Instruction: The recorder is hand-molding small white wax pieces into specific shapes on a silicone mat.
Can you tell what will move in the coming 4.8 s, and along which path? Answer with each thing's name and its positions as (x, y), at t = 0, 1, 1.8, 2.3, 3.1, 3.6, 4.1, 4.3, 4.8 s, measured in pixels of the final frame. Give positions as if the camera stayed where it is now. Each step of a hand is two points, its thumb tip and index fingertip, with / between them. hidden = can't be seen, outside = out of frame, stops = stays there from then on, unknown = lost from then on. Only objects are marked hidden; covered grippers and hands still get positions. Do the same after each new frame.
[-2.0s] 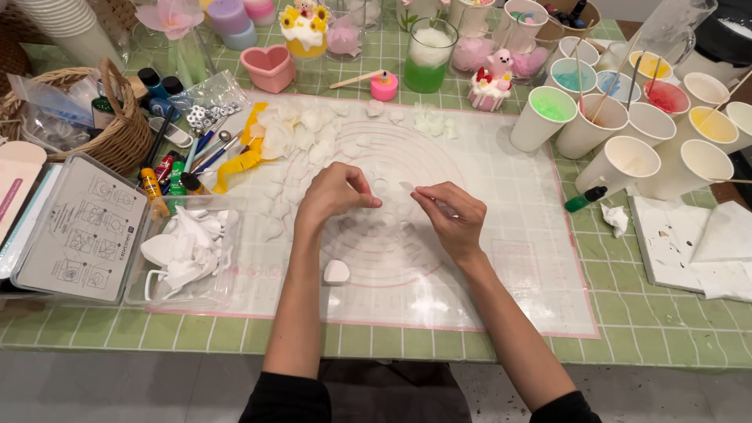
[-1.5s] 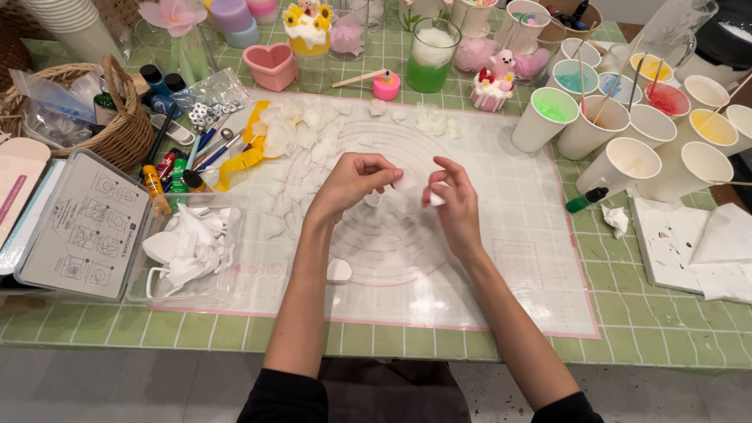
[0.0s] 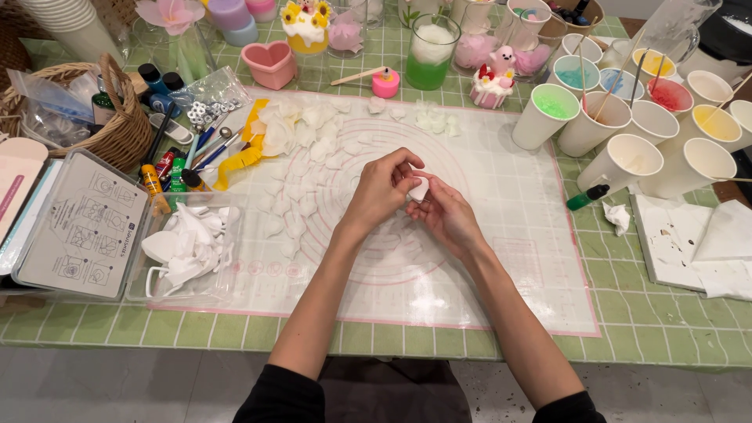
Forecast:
white petal mold, lower half: (418, 189) (417, 189) (406, 189) (414, 193) (433, 182) (439, 187) (440, 193) (442, 192) (430, 180)
white petal mold, upper half: hidden hidden (352, 242) (408, 187) (432, 172) (438, 178) (438, 186) (441, 185) (424, 176)
left hand: (416, 180)/(418, 167) (411, 181)/(419, 172) (353, 261)/(357, 238) (420, 200)/(415, 180) (438, 198)/(435, 171) (444, 193)/(435, 184) (440, 189)/(435, 191) (439, 191)/(436, 192) (418, 174)/(429, 176)
right hand: (435, 178)/(411, 175) (427, 188)/(409, 177) (426, 182)/(401, 177) (430, 181)/(405, 175) (442, 186)/(433, 162) (448, 189)/(440, 171) (453, 189)/(441, 186) (457, 187)/(444, 189) (439, 183)/(436, 151)

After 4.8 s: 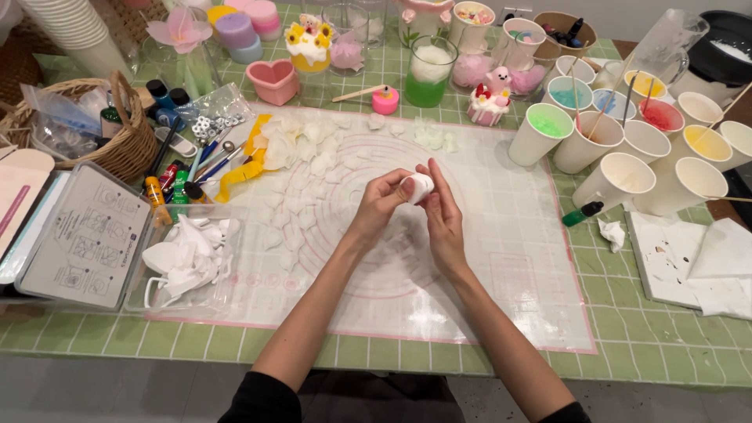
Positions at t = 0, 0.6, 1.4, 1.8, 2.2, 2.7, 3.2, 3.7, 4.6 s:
white petal mold, lower half: (424, 189) (434, 191) (443, 200) (422, 229) (434, 217) stops
white petal mold, upper half: (418, 186) (416, 190) hidden hidden (360, 205) (356, 204) (358, 207) hidden hidden
thin white wax petal: hidden hidden (443, 199) (400, 214) (397, 205) (391, 200) (393, 199) (401, 205) (400, 194)
left hand: (412, 183)/(423, 186) (416, 186)/(416, 176) (380, 249)/(387, 231) (387, 216)/(384, 209) (386, 201)/(391, 190) (385, 198)/(381, 208) (390, 199)/(387, 204) (396, 203)/(393, 207) (390, 200)/(390, 200)
right hand: (432, 192)/(430, 162) (448, 189)/(428, 181) (463, 179)/(447, 187) (412, 200)/(403, 219) (408, 209)/(404, 207) (401, 215)/(404, 199) (401, 215)/(409, 194) (405, 211)/(406, 207) (404, 209)/(403, 203)

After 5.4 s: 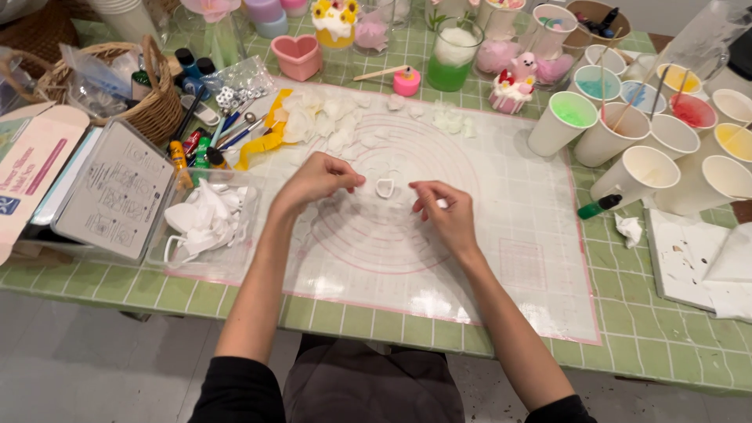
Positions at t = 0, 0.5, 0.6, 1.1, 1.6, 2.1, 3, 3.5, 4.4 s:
white petal mold, lower half: (442, 203) (451, 200) (451, 200) (480, 191) (483, 187) (475, 189) hidden hidden hidden
white petal-shaped cutter: (384, 188) (384, 188) (384, 188) (384, 188) (406, 178) (424, 169) (427, 169) (428, 172) (426, 175)
thin white wax petal: (361, 188) (324, 208) (328, 214) hidden hidden hidden hidden hidden hidden
left hand: (361, 180)/(357, 186) (320, 201)/(316, 200) (324, 206)/(321, 204) (373, 191)/(376, 174) (399, 179)/(390, 159) (408, 174)/(428, 169) (414, 176)/(422, 160) (402, 174)/(423, 167) (411, 178)/(415, 179)
right hand: (418, 187)/(410, 186) (429, 180)/(419, 186) (429, 179)/(420, 185) (495, 163)/(477, 161) (498, 163)/(479, 161) (487, 164)/(469, 162) (431, 176)/(433, 165) (428, 181)/(434, 171) (427, 188)/(436, 187)

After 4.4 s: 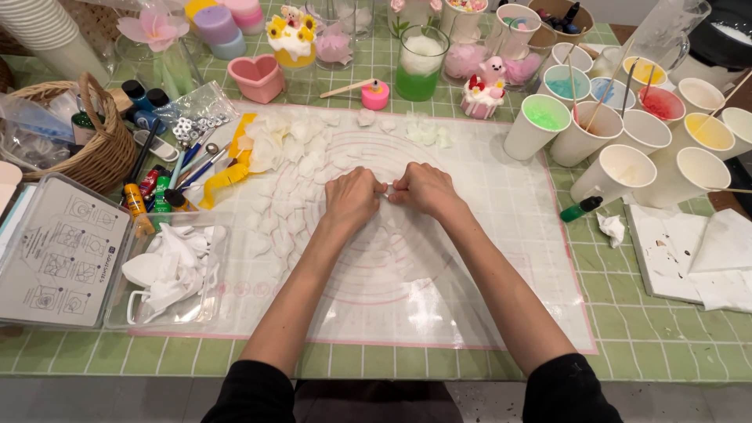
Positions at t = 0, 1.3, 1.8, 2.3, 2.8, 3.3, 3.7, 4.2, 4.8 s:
white petal-shaped cutter: (388, 190) hidden hidden (387, 181) (401, 173) (406, 172) (408, 174) (409, 176) (412, 179)
left hand: (375, 192)/(379, 192) (393, 195)/(391, 178) (399, 192)/(393, 177) (392, 183)/(381, 172) (393, 167)/(394, 167) (403, 175)/(405, 179) (405, 178)/(408, 184) (407, 182)/(405, 188) (402, 177)/(407, 191)
right hand: (392, 200)/(402, 198) (401, 209)/(400, 179) (404, 212)/(402, 183) (397, 206)/(401, 180) (402, 183)/(404, 151) (405, 188)/(410, 156) (405, 190)/(408, 161) (407, 191)/(412, 163) (408, 191)/(409, 169)

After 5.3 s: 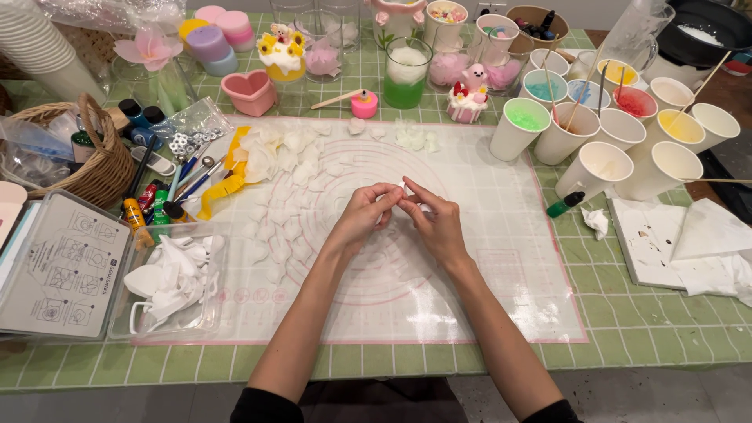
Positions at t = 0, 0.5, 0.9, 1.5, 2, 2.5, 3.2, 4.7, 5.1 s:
white petal mold, lower half: (425, 208) (430, 209) (423, 214) (417, 215) (399, 206) (388, 212) (393, 208) (402, 203) (402, 201)
white petal mold, upper half: (378, 219) hidden hidden hidden hidden hidden hidden (372, 198) (369, 183)
white petal-shaped cutter: (405, 189) (396, 187) (399, 197) (369, 257) stops
thin white wax petal: hidden hidden (405, 188) (401, 186) (392, 201) (387, 210) (392, 206) (402, 201) (402, 198)
left hand: (400, 190)/(405, 199) (399, 193)/(395, 183) (393, 186)/(397, 187) (396, 195)/(394, 191) (387, 200)/(384, 201) (385, 203)/(377, 204) (389, 201)/(382, 194) (393, 196)/(389, 194) (374, 191)/(363, 165)
right hand: (402, 203)/(404, 177) (408, 195)/(401, 189) (419, 188)/(410, 193) (414, 189)/(404, 194) (406, 198)/(394, 193) (400, 197)/(378, 193) (395, 203)/(381, 191) (405, 198)/(392, 185) (413, 191)/(396, 181)

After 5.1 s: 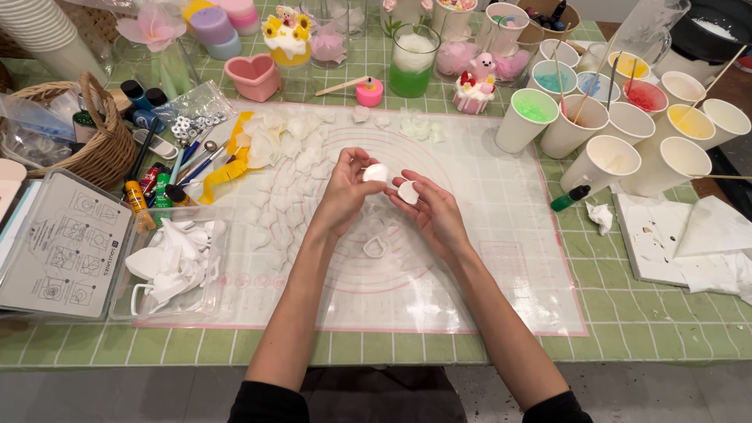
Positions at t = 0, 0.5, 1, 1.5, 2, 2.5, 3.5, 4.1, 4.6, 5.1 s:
white petal mold, lower half: (408, 193) (410, 189) (408, 197) (419, 184) (418, 187) (413, 187) (424, 184) (417, 193) (410, 182) (411, 192)
white petal mold, upper half: (375, 174) (398, 180) (404, 192) (419, 176) (418, 178) (417, 179) (423, 176) (417, 186) (412, 174) (411, 183)
left hand: (380, 182)/(369, 156) (397, 187)/(395, 175) (406, 196)/(400, 183) (415, 195)/(411, 158) (418, 195)/(419, 168) (417, 191)/(417, 166) (429, 196)/(424, 168) (416, 190)/(416, 182) (404, 180)/(409, 157) (406, 187)/(407, 184)
right hand: (420, 184)/(402, 172) (424, 180)/(406, 168) (424, 180)/(401, 171) (422, 189)/(418, 162) (424, 195)/(419, 160) (429, 191)/(419, 165) (431, 185)/(419, 169) (423, 189)/(418, 183) (411, 191)/(414, 164) (411, 192)/(418, 184)

